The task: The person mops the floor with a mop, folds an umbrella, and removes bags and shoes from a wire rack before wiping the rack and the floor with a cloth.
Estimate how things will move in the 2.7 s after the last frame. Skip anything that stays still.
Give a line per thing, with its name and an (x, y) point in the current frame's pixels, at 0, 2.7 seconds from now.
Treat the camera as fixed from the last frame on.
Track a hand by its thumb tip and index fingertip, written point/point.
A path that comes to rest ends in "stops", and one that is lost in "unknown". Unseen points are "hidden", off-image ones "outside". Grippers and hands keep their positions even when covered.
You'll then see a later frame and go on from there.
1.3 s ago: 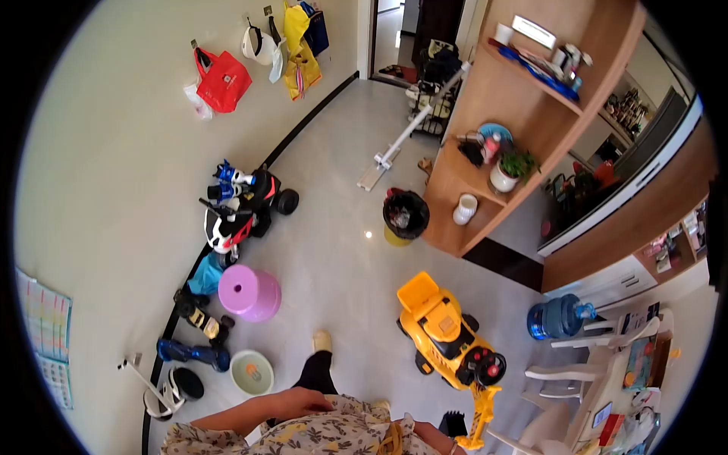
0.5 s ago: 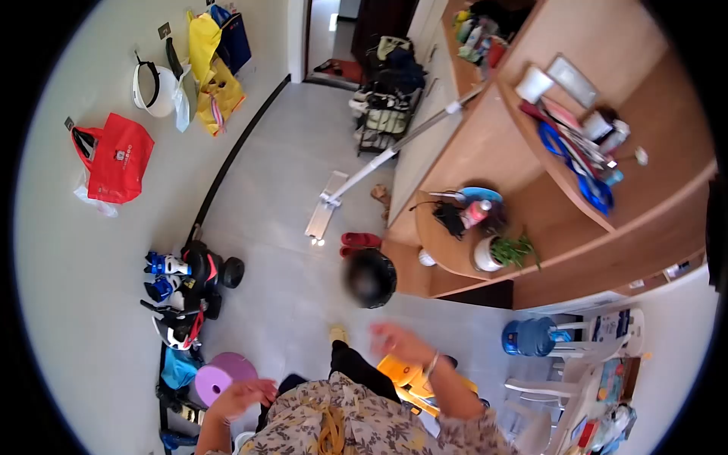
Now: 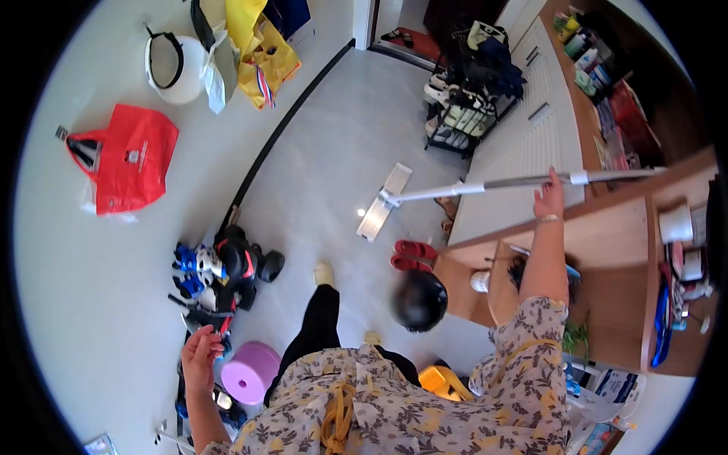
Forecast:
white and steel flat mop: (506, 183) (352, 25)
left hand: (205, 335)/(210, 328) outside
right hand: (552, 168)/(549, 169) outside

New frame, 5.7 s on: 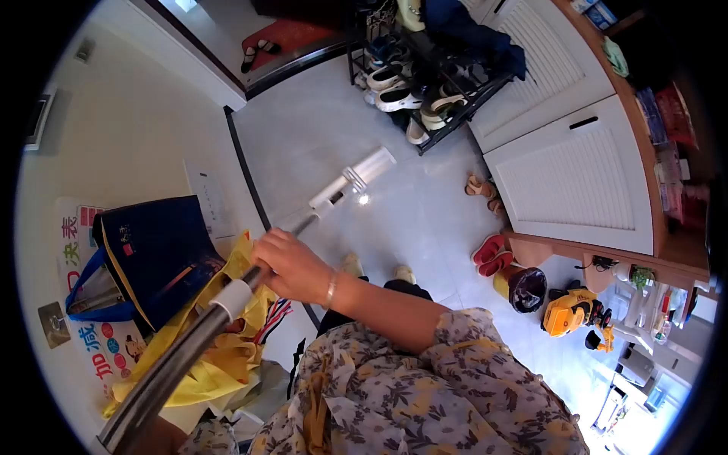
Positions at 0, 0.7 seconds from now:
white and steel flat mop: (253, 279) (558, 331)
right hand: (267, 273)/(266, 265) (459, 287)/(470, 283)

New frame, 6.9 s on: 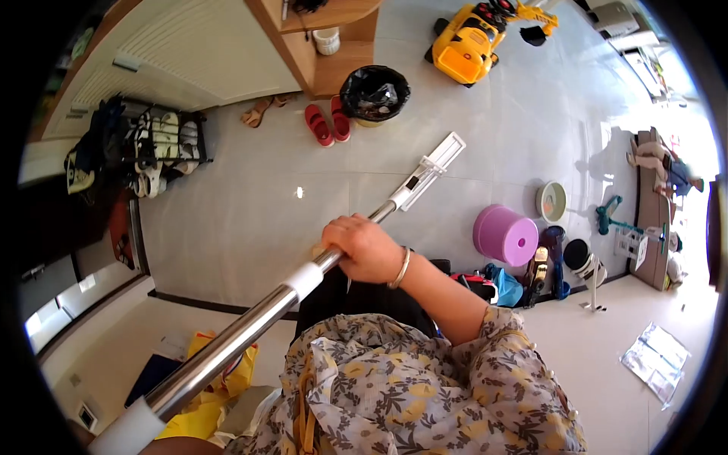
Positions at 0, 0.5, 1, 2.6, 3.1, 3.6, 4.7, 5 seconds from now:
white and steel flat mop: (316, 268) (348, 266) (325, 311) hidden hidden hidden (170, 62) (141, 16)
right hand: (344, 253)/(334, 248) (367, 253)/(371, 241) (339, 316)/(339, 299) unknown

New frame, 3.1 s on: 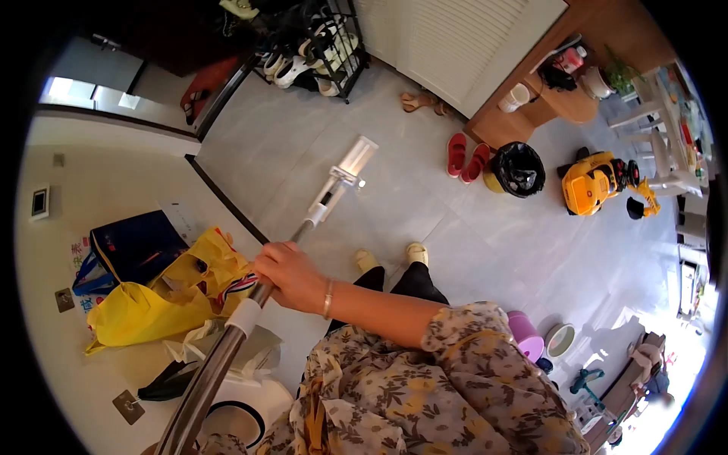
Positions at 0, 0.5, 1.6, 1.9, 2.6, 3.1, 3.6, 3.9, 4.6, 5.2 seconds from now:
white and steel flat mop: hidden hidden (556, 65) outside (554, 9) outside outside outside (249, 30) hidden

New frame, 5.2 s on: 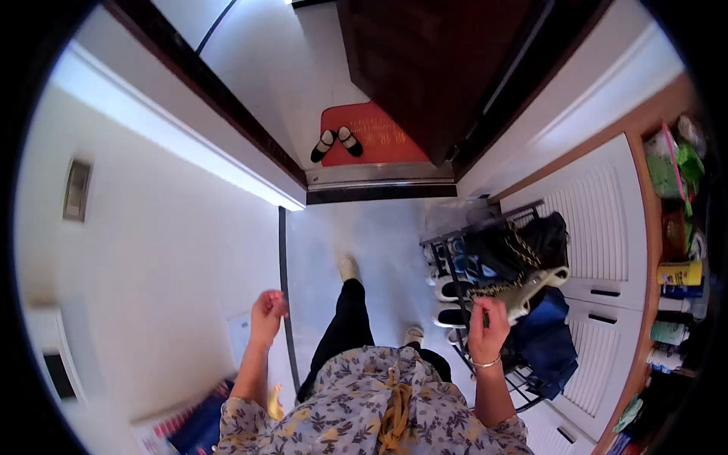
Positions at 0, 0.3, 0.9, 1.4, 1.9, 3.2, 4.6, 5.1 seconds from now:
pair of black strap shoes: (337, 143) (337, 143) (337, 143) (345, 141) (404, 163) hidden hidden (450, 190)
dark red wooden door: (432, 66) (432, 66) (432, 66) (432, 66) (432, 66) outside outside outside
left hand: (282, 297)/(283, 295) (293, 169)/(294, 172) (319, 133)/(315, 134) (345, 138)/(337, 143) (403, 166)/(403, 163) (215, 157)/(209, 158) (209, 136)/(207, 137) (237, 127)/(238, 130)
right hand: (481, 308)/(481, 302) (414, 281)/(414, 277) (381, 215)/(383, 215) (385, 200)/(391, 198) (387, 208)/(393, 208) outside (217, 29)/(222, 25) (230, 32)/(231, 28)

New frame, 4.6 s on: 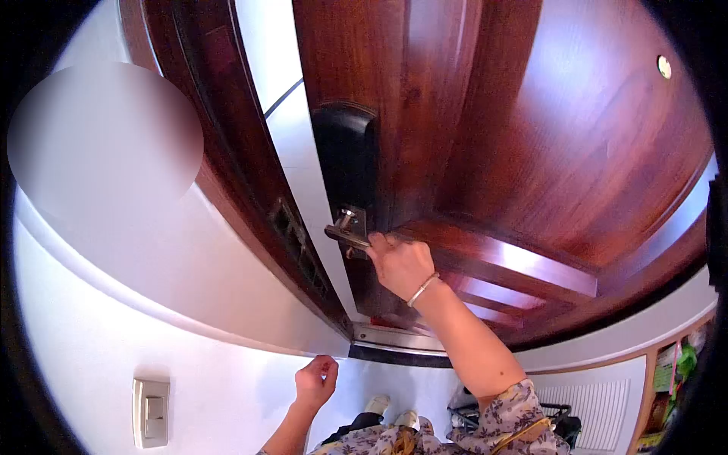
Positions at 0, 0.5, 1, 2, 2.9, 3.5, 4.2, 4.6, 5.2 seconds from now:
dark red wooden door: (489, 171) (563, 227) (573, 279) hidden hidden hidden hidden hidden hidden
left hand: (335, 366)/(331, 365) (379, 373)/(375, 371) (423, 389)/(417, 381) outside unknown
right hand: (372, 254)/(378, 247) (392, 268)/(389, 257) (382, 318)/(381, 304) unknown

